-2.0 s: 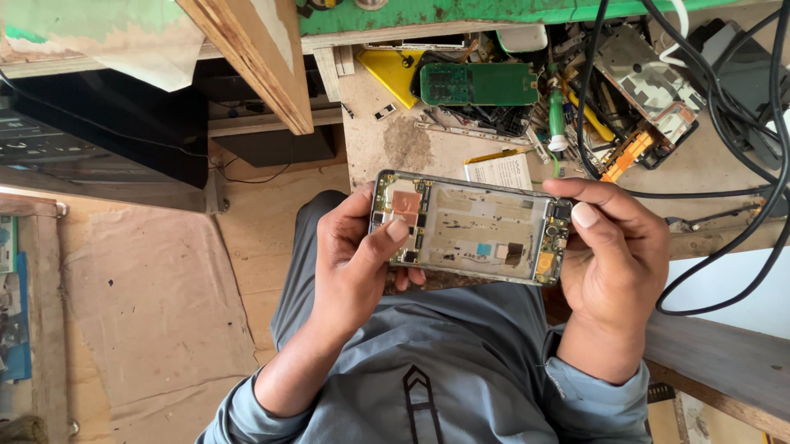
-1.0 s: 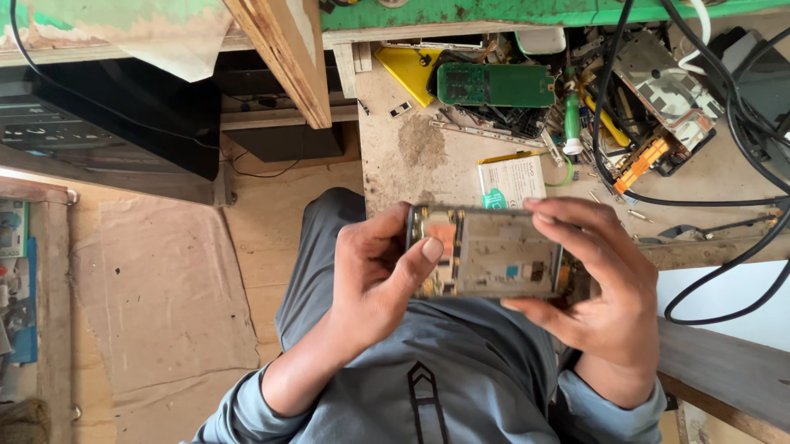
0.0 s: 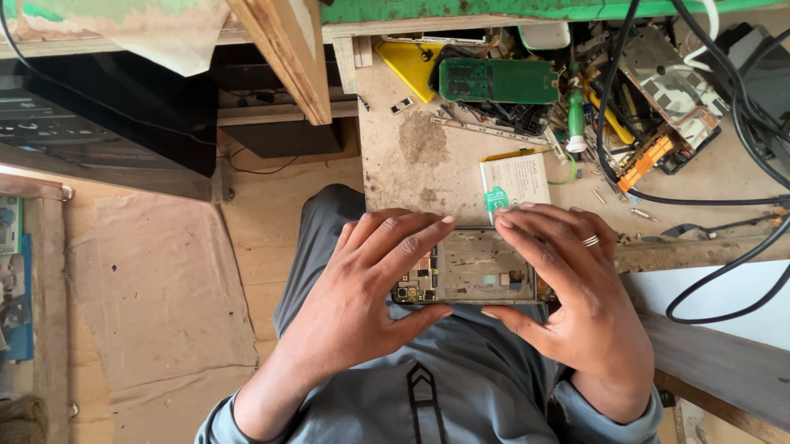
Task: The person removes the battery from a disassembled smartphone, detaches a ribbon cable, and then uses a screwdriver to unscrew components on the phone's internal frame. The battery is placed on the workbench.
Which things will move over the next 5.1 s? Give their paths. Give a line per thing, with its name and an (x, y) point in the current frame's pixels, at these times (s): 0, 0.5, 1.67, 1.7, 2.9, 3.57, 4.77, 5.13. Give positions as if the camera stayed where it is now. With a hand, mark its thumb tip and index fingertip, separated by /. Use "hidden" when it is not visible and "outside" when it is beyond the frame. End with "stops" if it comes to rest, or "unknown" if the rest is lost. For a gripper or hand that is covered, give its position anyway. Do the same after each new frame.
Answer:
white phone battery with yellow edges: (516, 186) (516, 186) (490, 207) (490, 207) (452, 215) (442, 225) stops
left hand: (446, 315)/(449, 217) (447, 319)/(436, 216) (428, 333)/(435, 237) (428, 333)/(435, 237) (427, 329)/(431, 236) (427, 317)/(424, 226) unknown
right hand: (482, 315)/(503, 224) (491, 320)/(527, 213) (499, 250)/(516, 186) (496, 246)/(513, 183) (482, 221)/(454, 181) (544, 221)/(544, 180) (514, 326)/(547, 245) (510, 320)/(538, 240)

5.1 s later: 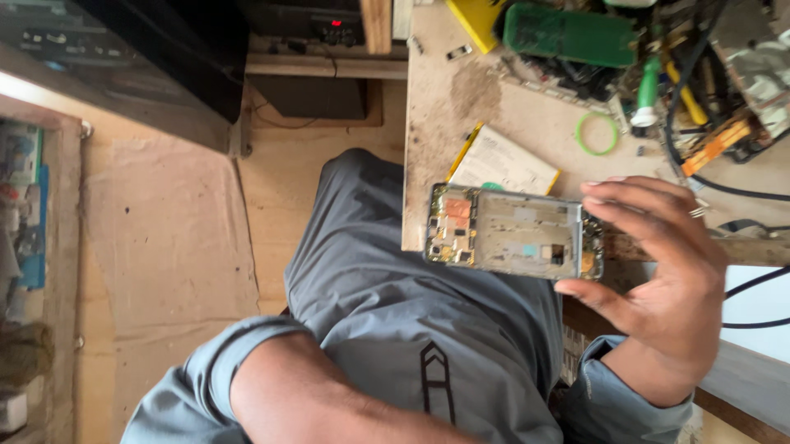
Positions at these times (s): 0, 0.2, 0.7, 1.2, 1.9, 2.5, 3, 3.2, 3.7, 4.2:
disassembled smartphone frame: (515, 233) (514, 229) (520, 228) (519, 183) (511, 149) stops
right hand: (547, 281)/(592, 199) (546, 278)/(587, 194) (551, 279)/(592, 194) (550, 237)/(593, 154) (587, 164)/(628, 106) (607, 162)/(640, 124) (688, 138)/(703, 129) (684, 147)/(701, 133) (686, 147)/(693, 134) (659, 120)/(671, 92)

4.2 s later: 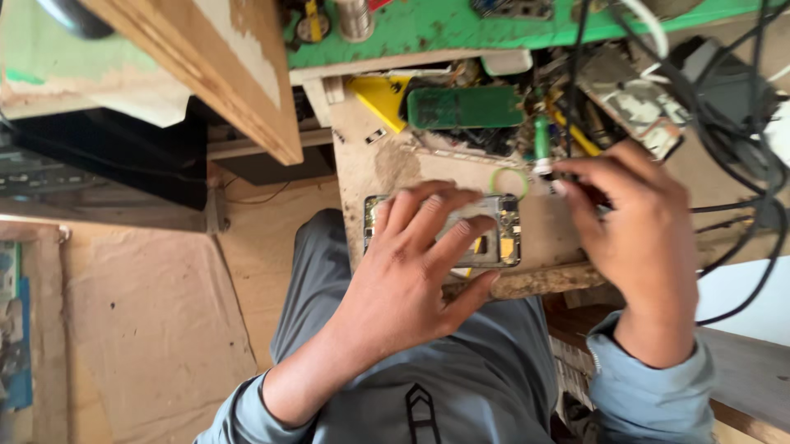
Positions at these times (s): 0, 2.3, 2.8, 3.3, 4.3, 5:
metal tweezers: hidden hidden hidden hidden (576, 257) (575, 233)
left hand: (492, 279)/(490, 225) (473, 280)/(454, 203) (475, 281)/(457, 206) (472, 288)/(454, 209) (477, 271)/(480, 251) (471, 242)/(470, 232)

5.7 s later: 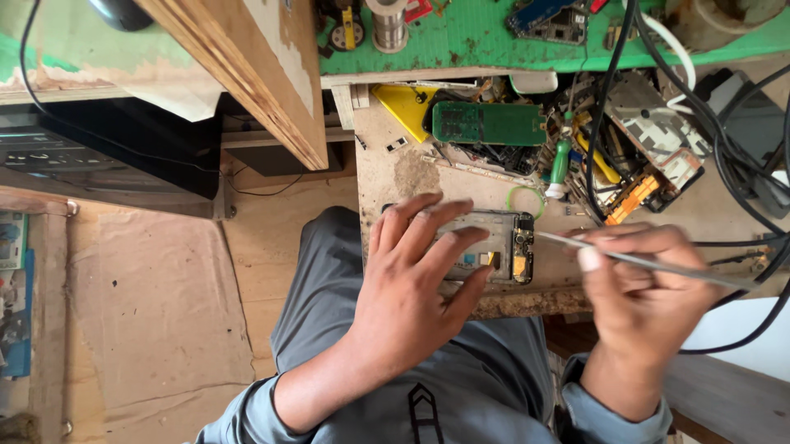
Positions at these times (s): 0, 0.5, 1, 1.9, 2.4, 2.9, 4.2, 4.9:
metal tweezers: (644, 261) (606, 302) (600, 297) (600, 307) (598, 305) (597, 306) stops
left hand: (484, 275)/(479, 234) (502, 292)/(479, 224) (503, 306)/(481, 238) (508, 307)/(486, 239) (506, 307)/(486, 241) stops
right hand: (595, 248)/(612, 246) (551, 259)/(566, 254) (549, 267)/(564, 256) (549, 271)/(564, 266) (548, 274)/(565, 262) stops

